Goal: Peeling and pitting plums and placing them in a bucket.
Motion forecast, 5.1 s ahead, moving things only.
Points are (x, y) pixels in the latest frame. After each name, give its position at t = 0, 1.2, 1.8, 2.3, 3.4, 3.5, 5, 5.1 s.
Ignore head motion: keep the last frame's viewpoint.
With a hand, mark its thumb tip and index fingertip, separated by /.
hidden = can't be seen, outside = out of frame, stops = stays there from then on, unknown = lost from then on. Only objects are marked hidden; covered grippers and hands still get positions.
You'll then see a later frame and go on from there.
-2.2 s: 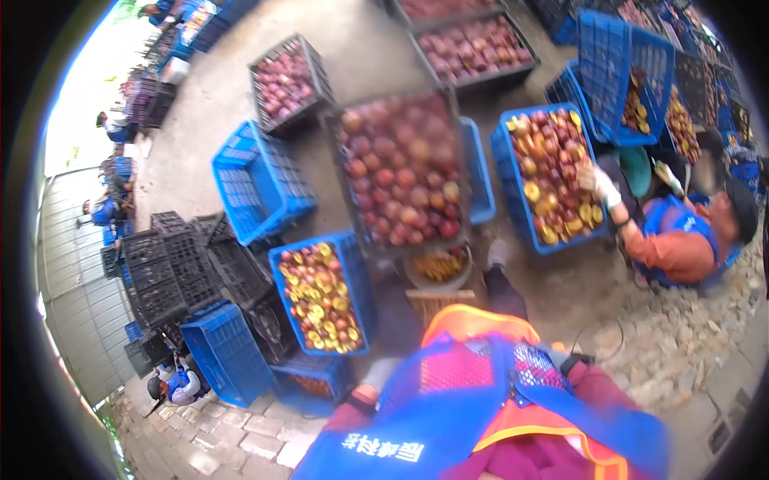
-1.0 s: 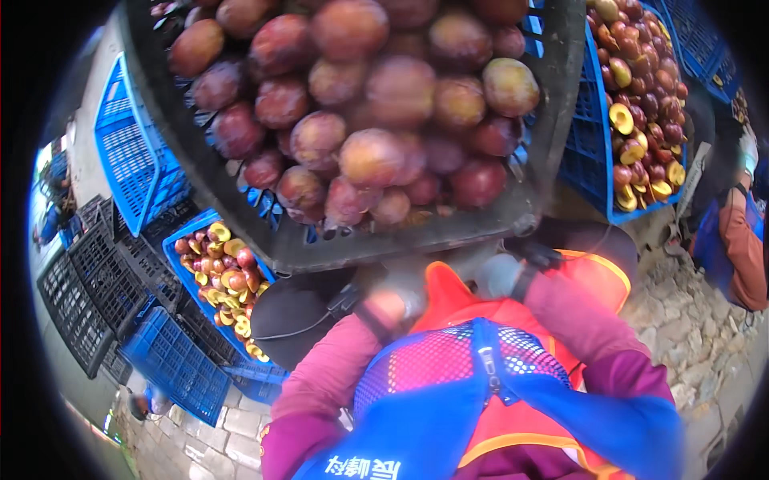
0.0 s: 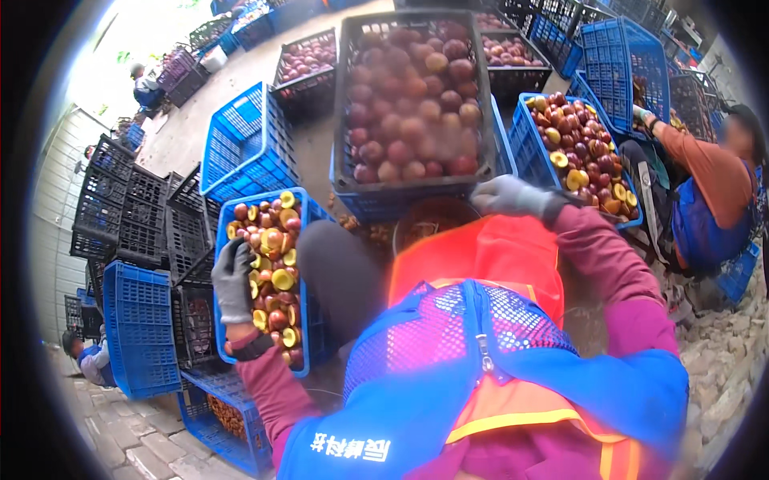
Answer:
red-handled pitting knife: hidden hidden (437, 233) hidden (483, 170) (481, 173) (450, 185) (450, 187)
purple-red plum: hidden hidden hidden hidden (424, 161) (424, 164) (429, 201) (431, 203)
left hand: (249, 241)/(249, 234) (442, 266)/(434, 259) (393, 193)/(377, 171) (443, 183)/(443, 140) (409, 152)/(425, 146) (410, 161)/(425, 153) (430, 213)/(434, 187) (431, 212)/(438, 190)
right hand: (481, 209)/(483, 210) (436, 234)/(445, 228) (435, 233)/(441, 230) (442, 230)/(448, 229) (463, 166)/(461, 156) (459, 168)/(459, 158) (449, 196)/(447, 180) (447, 196)/(446, 182)

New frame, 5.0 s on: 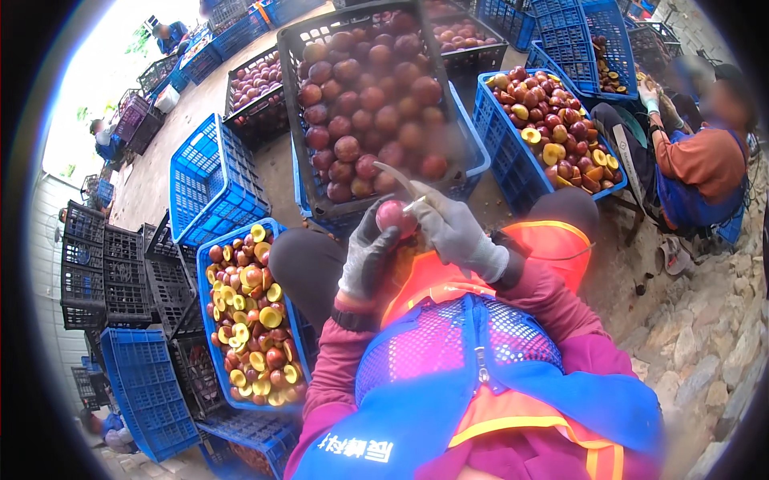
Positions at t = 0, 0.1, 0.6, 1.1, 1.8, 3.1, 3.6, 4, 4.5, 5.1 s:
red-handled pitting knife: (415, 194) (416, 197) (420, 208) (411, 217) (411, 229) (436, 205) (418, 223) (431, 201) (410, 206) (429, 207)
purple-red plum: (395, 218) (398, 220) (405, 228) (368, 203) (385, 204) (410, 218) (411, 228) (407, 229) (384, 232) (245, 269)
left hand: (399, 232)/(398, 201) (400, 231)/(403, 203) (421, 238)/(407, 207) (372, 215)/(365, 186) (370, 207)/(385, 203) (391, 215)/(415, 224) (419, 233)/(427, 237) (403, 225)/(423, 226) (395, 246)/(393, 227) (247, 273)/(238, 261)
right hand: (416, 207)/(411, 189) (414, 209)/(410, 192) (423, 219)/(422, 207) (413, 234)/(409, 223) (408, 241)/(419, 236) (402, 227)/(406, 218) (402, 236)/(422, 225) (399, 223)/(405, 214) (387, 224)/(393, 202) (413, 197)/(416, 205)

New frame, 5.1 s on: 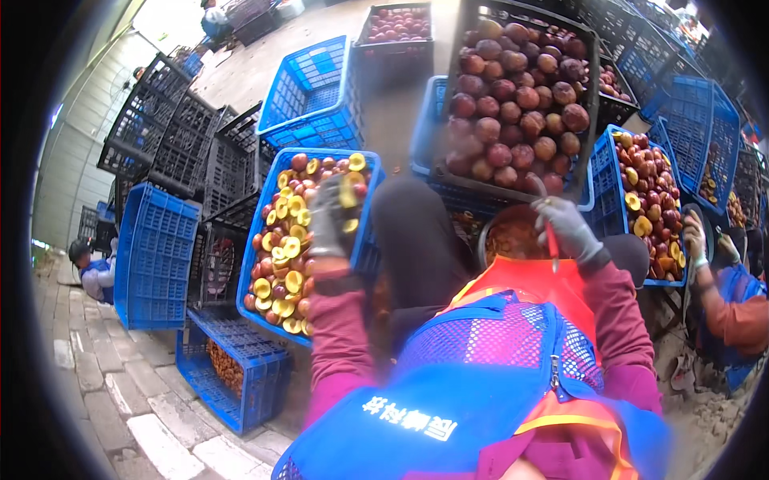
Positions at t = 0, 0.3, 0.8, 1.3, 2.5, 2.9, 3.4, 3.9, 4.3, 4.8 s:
red-handled pitting knife: (548, 220) (543, 211) (573, 202) (553, 180) (532, 212) (546, 210) (532, 224) (523, 222) (522, 231) (555, 206)
purple-red plum: hidden hidden (524, 154) (527, 194) (519, 221) (517, 194) (521, 198) (506, 188) (501, 193) (536, 220)
left hand: (350, 194)/(344, 179) (443, 156)/(429, 134) (532, 159)/(527, 150) (537, 211)/(531, 184) (525, 236)/(516, 208) (528, 208)/(526, 184) (525, 207)/(527, 188) (501, 177)/(502, 172) (481, 185)/(498, 200) (527, 203)/(529, 208)
right hand: (540, 203)/(536, 212) (544, 217)/(535, 206) (575, 199)/(566, 185) (554, 202)/(551, 179) (533, 226)/(538, 221) (548, 225)/(547, 209) (531, 241)/(537, 220) (522, 238)/(531, 217) (527, 242)/(539, 214) (540, 207)/(530, 207)

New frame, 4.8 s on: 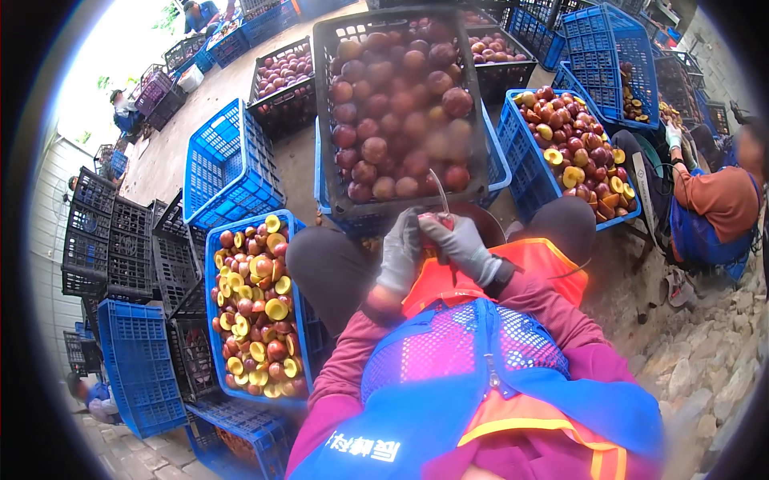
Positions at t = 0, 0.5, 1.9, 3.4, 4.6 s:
red-handled pitting knife: (445, 206) (434, 231) (451, 225) (461, 182) (427, 212)
purple-red plum: (431, 228) (430, 238) (435, 253) hidden hidden
purple-red plum: hidden hidden hidden (405, 197) (421, 235)
left hand: (415, 216)/(424, 217) (419, 224)/(436, 230) (451, 279)/(452, 263) (387, 190)/(406, 178) (430, 248)/(417, 216)
right hand: (427, 215)/(421, 218) (418, 238)/(435, 237) (424, 239)/(423, 223) (460, 187)/(443, 171) (437, 230)/(437, 210)

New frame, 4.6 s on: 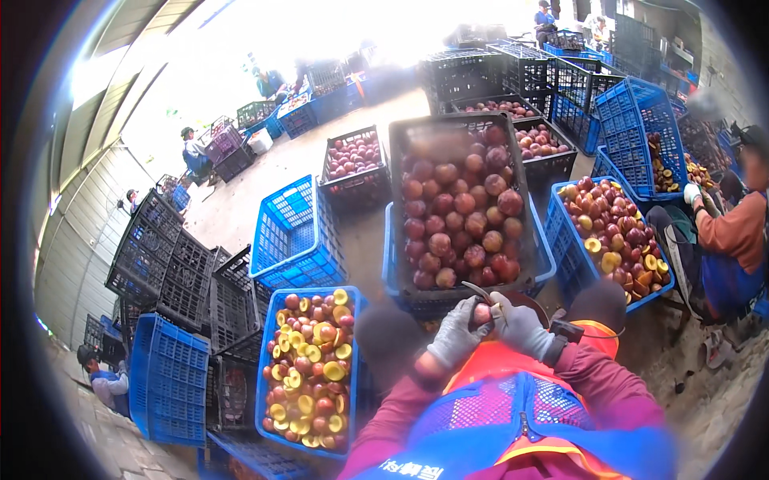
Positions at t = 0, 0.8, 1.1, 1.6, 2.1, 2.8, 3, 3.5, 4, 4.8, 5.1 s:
red-handled pitting knife: (487, 296) (487, 300) (481, 303) (482, 305) (513, 288) (490, 301) (482, 315) (529, 288) (526, 241) (532, 253) (487, 255)
purple-red plum: (481, 314) (459, 280) (461, 278) (467, 286) (432, 282) (485, 299) (481, 308) (481, 296) hidden hidden hidden
red-orange plum: hidden hidden hidden hidden hidden hidden hidden hidden hidden (470, 249) (470, 272)
left hand: (487, 325)/(479, 299) (464, 290)/(460, 266) (455, 279)/(464, 271) (468, 286)/(470, 281) (420, 286)/(436, 287) (475, 286)/(497, 292) (506, 316)/(507, 308) (489, 307)/(487, 300) (318, 309)/(302, 296) (470, 253)/(471, 238) (463, 279)/(464, 254)
right hand: (494, 312)/(495, 296) (485, 313)/(484, 300) (481, 315)/(484, 305) (476, 318)/(483, 302) (502, 301)/(510, 259) (473, 308)/(488, 301) (474, 313)/(489, 303) (518, 279)/(506, 291) (520, 245)/(524, 245) (534, 253)/(521, 252) (492, 264)/(479, 266)

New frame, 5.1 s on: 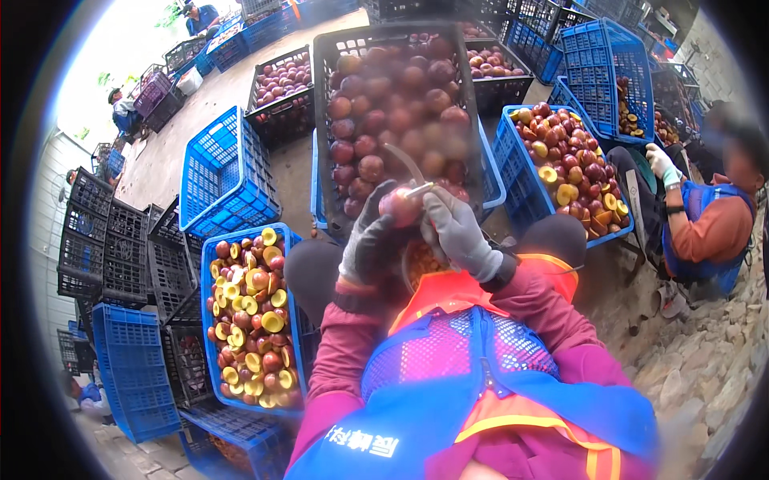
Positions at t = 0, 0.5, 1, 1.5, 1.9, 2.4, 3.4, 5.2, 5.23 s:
red-handled pitting knife: (421, 186) (405, 195) (425, 202) (416, 219) (441, 202) (427, 239) (420, 254) (453, 202) (443, 203)
red-orange plum: (400, 208) (390, 214) (416, 225) (409, 238) (380, 211) (401, 217) (400, 235) (409, 204) (403, 204)
left hand: (391, 218)/(393, 184) (409, 236)/(386, 190) (436, 239)/(417, 203) (431, 246)/(431, 228) (376, 218)/(377, 191) (396, 222)/(401, 202) (370, 223)/(408, 238) (384, 198)/(416, 208) (387, 208)/(415, 214)
right hand: (428, 198)/(411, 199) (412, 207)/(400, 195) (426, 223)/(432, 204) (420, 242)/(424, 214) (442, 222)/(439, 208) (425, 249)/(426, 240) (417, 265)/(421, 235) (435, 193)/(431, 199) (427, 199)/(424, 201)

